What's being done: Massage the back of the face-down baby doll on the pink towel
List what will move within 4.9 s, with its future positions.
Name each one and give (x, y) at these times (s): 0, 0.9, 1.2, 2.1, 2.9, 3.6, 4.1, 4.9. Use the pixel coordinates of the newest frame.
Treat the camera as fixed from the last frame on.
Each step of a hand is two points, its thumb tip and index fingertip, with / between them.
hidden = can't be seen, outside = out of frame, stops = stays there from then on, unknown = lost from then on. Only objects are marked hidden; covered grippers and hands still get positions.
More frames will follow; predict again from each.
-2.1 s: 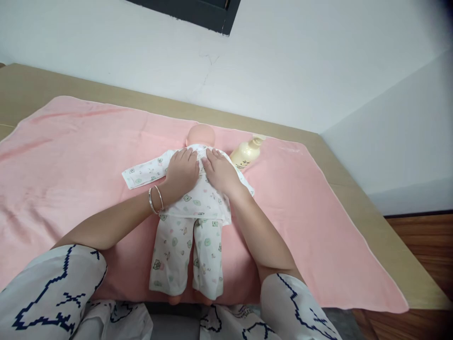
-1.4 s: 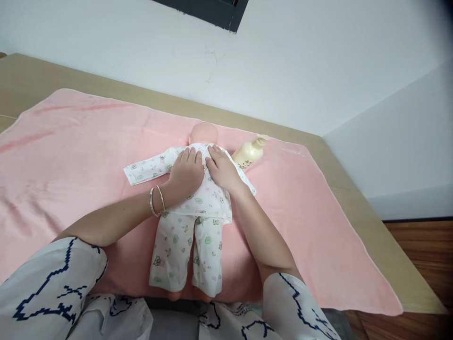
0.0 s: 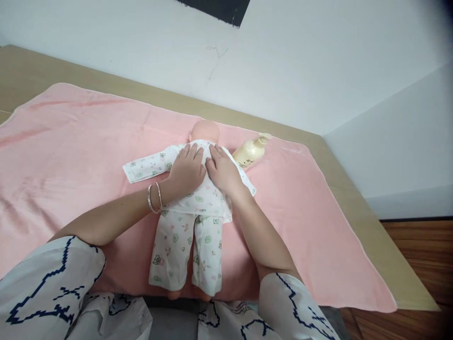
left hand: (200, 163)/(202, 149) (197, 158)/(200, 151) (196, 156)/(196, 144) (198, 158)/(198, 146) (197, 158)/(199, 146) (196, 159)/(199, 148) (196, 158)/(200, 148) (230, 171)/(237, 162)
right hand: (209, 160)/(209, 147) (202, 168)/(203, 152) (205, 160)/(207, 146) (204, 164)/(203, 150) (203, 161)/(206, 147) (205, 161)/(202, 146) (207, 160)/(205, 142) (274, 137)/(280, 110)

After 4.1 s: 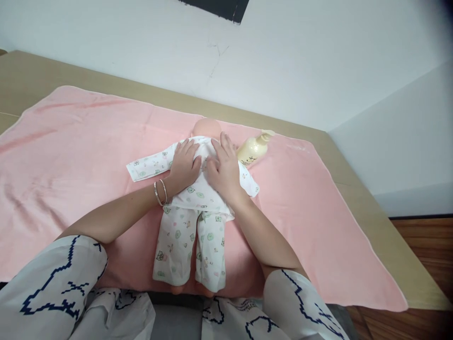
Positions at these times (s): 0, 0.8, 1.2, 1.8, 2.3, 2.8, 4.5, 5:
left hand: (198, 156)/(202, 146) (232, 168)/(239, 159) (246, 107)/(255, 114) (232, 113)/(237, 121) (195, 117)/(206, 118) (179, 105)/(196, 102) (189, 125)/(231, 128) unknown
right hand: (209, 158)/(207, 141) (276, 133)/(283, 106) (264, 142)/(262, 123) (257, 144)/(260, 126) (253, 138)/(257, 131) (236, 150)/(262, 127) (152, 250)/(185, 177) unknown

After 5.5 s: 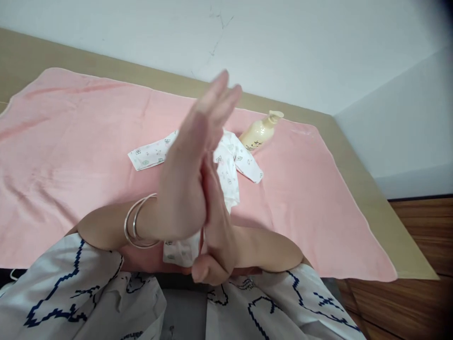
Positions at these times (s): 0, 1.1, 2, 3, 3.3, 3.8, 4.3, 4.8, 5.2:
baby doll in white patterned pajamas: (226, 179) (204, 182) stops
right hand: (179, 258)/(217, 167) (203, 149)/(206, 132) (210, 142)/(214, 129) (215, 138)/(218, 126) (211, 145)/(212, 134) (212, 145)/(212, 135) (214, 140)/(214, 128) stops

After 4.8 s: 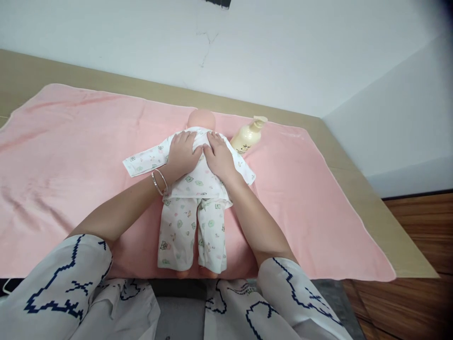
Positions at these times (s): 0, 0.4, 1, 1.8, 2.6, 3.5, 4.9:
left hand: (198, 146)/(197, 134) (199, 146)/(198, 135) (201, 148)/(200, 139) (199, 150)/(199, 142) (196, 149)/(199, 137) (197, 152)/(194, 143) (197, 159)/(196, 148)

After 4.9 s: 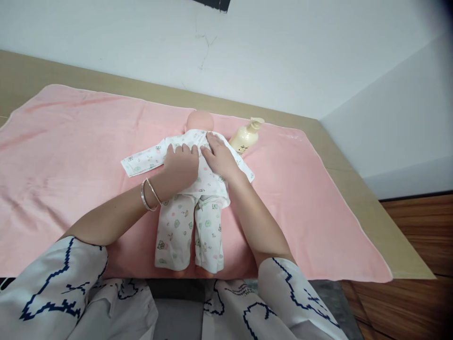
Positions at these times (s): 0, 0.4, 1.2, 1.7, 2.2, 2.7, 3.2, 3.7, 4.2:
left hand: (196, 159)/(194, 149) (190, 142)/(193, 138) (193, 145)/(194, 135) (192, 145)/(193, 137) (193, 146)/(195, 137) (202, 141)/(206, 133) (224, 104)/(235, 111) (208, 112)/(229, 115) (145, 125)/(168, 150)
right hand: (202, 148)/(204, 134) (195, 162)/(193, 147) (201, 149)/(202, 137) (201, 148)/(199, 135) (200, 145)/(197, 131) (235, 132)/(244, 105) (247, 137)/(250, 114) (241, 137)/(251, 116) (236, 143)/(242, 121)

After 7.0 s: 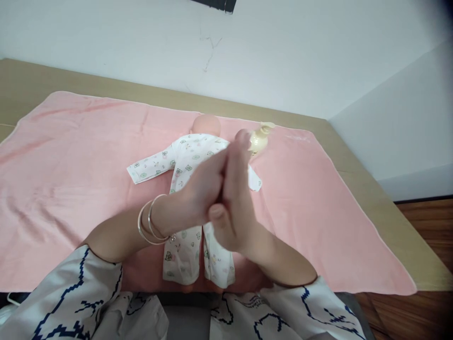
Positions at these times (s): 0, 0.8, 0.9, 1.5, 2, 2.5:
right hand: (209, 210)/(240, 138) (200, 160)/(194, 149) (201, 156)/(197, 145) (205, 152)/(208, 139) stops

